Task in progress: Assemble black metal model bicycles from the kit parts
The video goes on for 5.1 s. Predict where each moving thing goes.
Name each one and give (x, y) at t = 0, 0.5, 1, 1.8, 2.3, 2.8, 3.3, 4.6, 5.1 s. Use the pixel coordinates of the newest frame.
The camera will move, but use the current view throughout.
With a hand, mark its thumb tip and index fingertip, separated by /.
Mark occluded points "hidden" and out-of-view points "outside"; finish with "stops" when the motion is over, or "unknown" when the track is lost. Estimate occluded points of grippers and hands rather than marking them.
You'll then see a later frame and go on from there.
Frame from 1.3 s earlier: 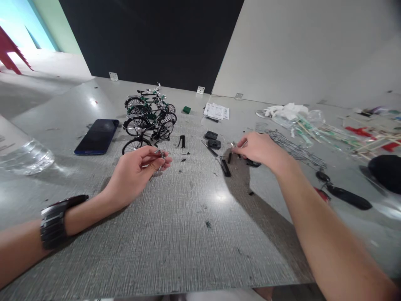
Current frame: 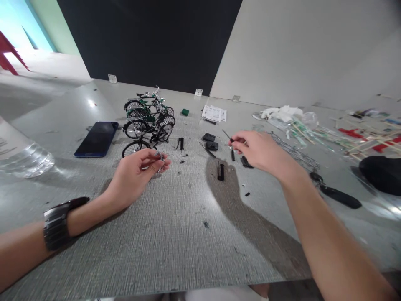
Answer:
small black-handled screwdriver: (230, 139) (256, 188) (239, 173) (206, 144) (208, 150) (201, 155) stops
small black-handled screwdriver: (232, 154) (232, 154) (232, 154) hidden hidden (232, 154) (231, 144) (230, 146) (219, 135)
right hand: (234, 144)/(231, 150) (252, 191)/(252, 194) (236, 167)/(237, 171) (205, 140)/(202, 145) (201, 155)/(204, 149) (230, 148)/(235, 154) (232, 144)/(230, 149) (222, 147)/(227, 149) (217, 141)/(215, 145)

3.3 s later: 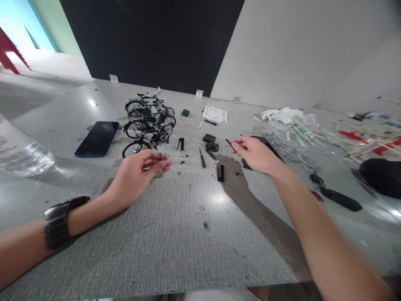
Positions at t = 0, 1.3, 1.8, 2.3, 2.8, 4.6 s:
small black-handled screwdriver: (231, 145) (230, 148) (219, 136) (216, 140) (216, 151) hidden
right hand: (231, 145)/(230, 150) (222, 148)/(227, 150) (217, 142)/(215, 145) (210, 146)/(216, 152) (208, 152)/(216, 156) (163, 95)/(164, 91)

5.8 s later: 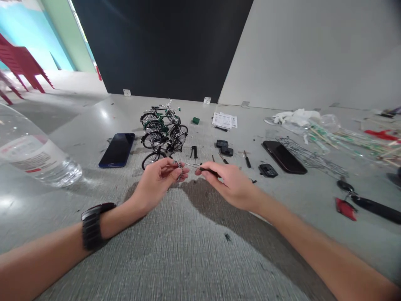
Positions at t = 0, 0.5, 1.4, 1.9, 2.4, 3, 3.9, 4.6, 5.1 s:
silver model handlebar: (180, 167) (182, 170) (183, 172) (183, 170) (181, 172) (183, 173) (184, 172) (184, 175) (187, 181)
small black-handled screwdriver: (202, 169) (200, 175) (199, 176) (200, 175) (196, 176) (198, 179) stops
left hand: (185, 169)/(183, 169) (185, 171)/(185, 170) (186, 173)/(186, 173) (186, 172)/(186, 172) (187, 173)/(188, 173) (188, 175)/(187, 176) (186, 175)/(186, 177) (185, 177)/(189, 176) (177, 179)/(192, 177)
right hand: (203, 174)/(198, 176) (201, 179)/(199, 181) (200, 181)/(200, 184) (201, 178)/(201, 180) (197, 172)/(199, 185) (198, 175)/(200, 188) (198, 174)/(199, 186) (200, 182)/(194, 187) (197, 176)/(199, 194)

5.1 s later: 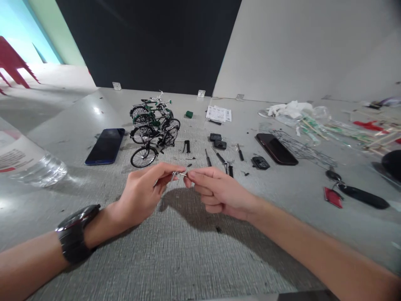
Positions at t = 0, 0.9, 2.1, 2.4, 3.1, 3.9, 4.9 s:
small black-handled screwdriver: (207, 158) (207, 158) (207, 158) (207, 158) (211, 155) hidden (242, 126)
small black-handled screwdriver: (240, 152) (244, 151) hidden hidden (250, 123) stops
small black-handled screwdriver: (219, 156) (219, 156) (239, 124) stops
left hand: (168, 173)/(183, 171) (178, 169)/(180, 169) (180, 170)/(183, 170) stops
right hand: (188, 169)/(190, 187) (238, 148)/(242, 149) (225, 115)/(225, 112) (228, 127)/(235, 130) (207, 162)/(212, 161) unknown

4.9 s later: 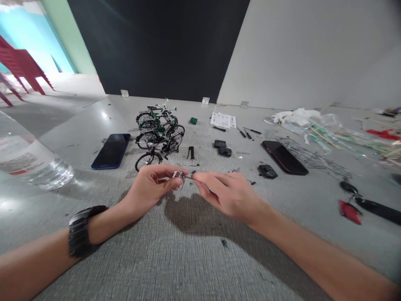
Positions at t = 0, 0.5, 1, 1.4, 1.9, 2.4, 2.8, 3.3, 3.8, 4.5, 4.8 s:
silver model handlebar: (179, 176) (180, 176) (177, 179) (179, 179) (174, 168) (178, 173) (179, 174) (182, 178) (184, 180) (185, 187) (186, 187)
small black-handled screwdriver: (192, 177) (193, 178) (194, 182) (193, 181) (202, 178) (210, 177) (216, 175) (218, 178) (218, 182) hidden hidden
tiny black handlebar grip: hidden hidden hidden hidden (195, 172) (195, 173) (195, 171) (196, 176) (194, 180) (194, 191) (195, 191)
left hand: (184, 180)/(188, 175) (184, 180)/(188, 177) (179, 178)/(188, 177) (178, 176)/(188, 174) (178, 172)/(175, 170) (183, 177)/(177, 173) (184, 180)/(178, 176) (187, 185)/(180, 181) (187, 186)/(180, 187) (187, 187)/(183, 193) (186, 189)/(183, 195)
right hand: (200, 183)/(195, 182) (201, 185)/(195, 186) (193, 181)/(197, 188) (192, 174)/(198, 187) (221, 154)/(217, 154) (197, 174)/(194, 176) (200, 173)/(192, 172) (196, 177)/(196, 178) (195, 183)/(195, 180) (201, 187)/(186, 187) (200, 188)/(186, 188)

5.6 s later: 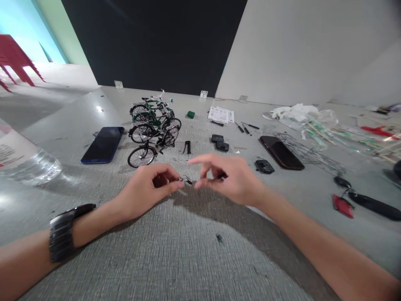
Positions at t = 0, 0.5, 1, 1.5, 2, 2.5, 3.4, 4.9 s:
silver model handlebar: (182, 179) (182, 179) (181, 178) (174, 169) (173, 173) (175, 175) (178, 179) (186, 173)
small black-handled screwdriver: (219, 176) (262, 166) (252, 161) (244, 152) (220, 174) (212, 182) (211, 187) (218, 179)
tiny black handlebar grip: (189, 182) (191, 181) (190, 181) (180, 165) (170, 160) (173, 163) (180, 167) hidden
tiny black handlebar grip: (250, 177) (250, 177) (239, 165) (224, 153) (195, 176) (186, 183) (187, 188) (198, 164)
left hand: (183, 183)/(179, 186) (184, 182)/(177, 185) (183, 182)/(176, 185) (181, 177)/(174, 176) (183, 179)/(176, 177) (184, 182)/(173, 181) (187, 187)/(175, 186) (184, 177)/(185, 171)
right hand: (201, 175)/(191, 165) (252, 180)/(256, 178) (239, 167)/(243, 170) (222, 153)/(221, 156) (193, 178)/(192, 177) (186, 188)/(186, 185) (189, 188)/(188, 192) (195, 173)/(191, 159)

